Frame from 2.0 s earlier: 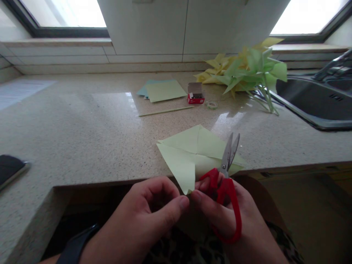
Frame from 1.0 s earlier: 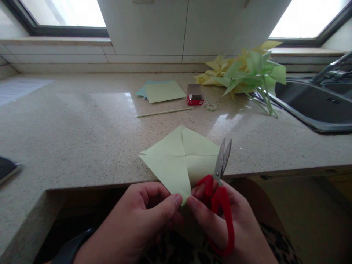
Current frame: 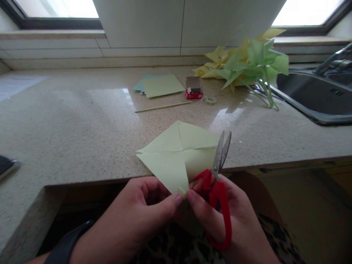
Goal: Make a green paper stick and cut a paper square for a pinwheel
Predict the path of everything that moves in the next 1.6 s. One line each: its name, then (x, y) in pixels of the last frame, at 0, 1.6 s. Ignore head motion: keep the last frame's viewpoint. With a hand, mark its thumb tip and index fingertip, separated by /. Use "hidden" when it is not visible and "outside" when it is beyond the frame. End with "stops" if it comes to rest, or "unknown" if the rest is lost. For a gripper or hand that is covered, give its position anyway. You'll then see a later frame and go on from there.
red-handled scissors: (215, 181) (229, 202)
right hand: (184, 190)/(193, 199) (206, 215)/(213, 231)

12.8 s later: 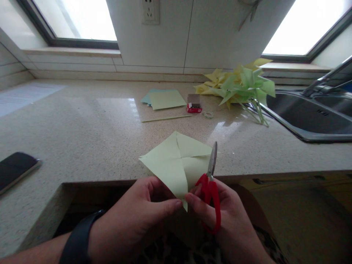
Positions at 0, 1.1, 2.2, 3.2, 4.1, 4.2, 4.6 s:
light green paper square with diagonal cuts: (180, 159) (187, 164) stops
red-handled scissors: (210, 184) (256, 193) (233, 191) (249, 200) (214, 196) (213, 195) (210, 190)
left hand: (196, 206)/(197, 190) (173, 183)/(170, 182) (189, 219)/(183, 250) (188, 192)/(182, 200) (193, 194)/(186, 206) (193, 197)/(188, 206) (189, 200)/(189, 204)
right hand: (185, 193)/(194, 202) (239, 195)/(237, 204) (210, 194)/(212, 200) (212, 200)/(221, 203) (185, 216)/(192, 206) (185, 214)/(192, 206) (185, 205)/(193, 207)

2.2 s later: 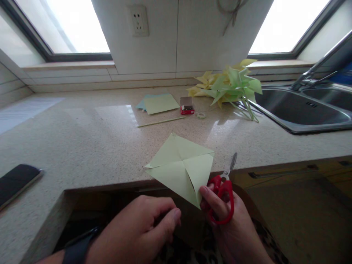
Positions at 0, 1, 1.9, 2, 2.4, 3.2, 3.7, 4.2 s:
red-handled scissors: (223, 184) (236, 191) (206, 191) (205, 189) (201, 185) stops
left hand: (183, 214)/(178, 243) (180, 187)/(176, 197) (183, 189)/(179, 201) (184, 192)/(181, 201) (182, 196)/(184, 200) (190, 202)/(190, 208) (191, 209)/(193, 203) (187, 201)/(192, 202)
right hand: (201, 189)/(206, 195) (204, 194)/(213, 196) (179, 211)/(187, 202) (179, 209)/(186, 202) (178, 200)/(187, 202) (176, 200)/(184, 202) (179, 196)/(186, 203) (178, 198)/(185, 201)

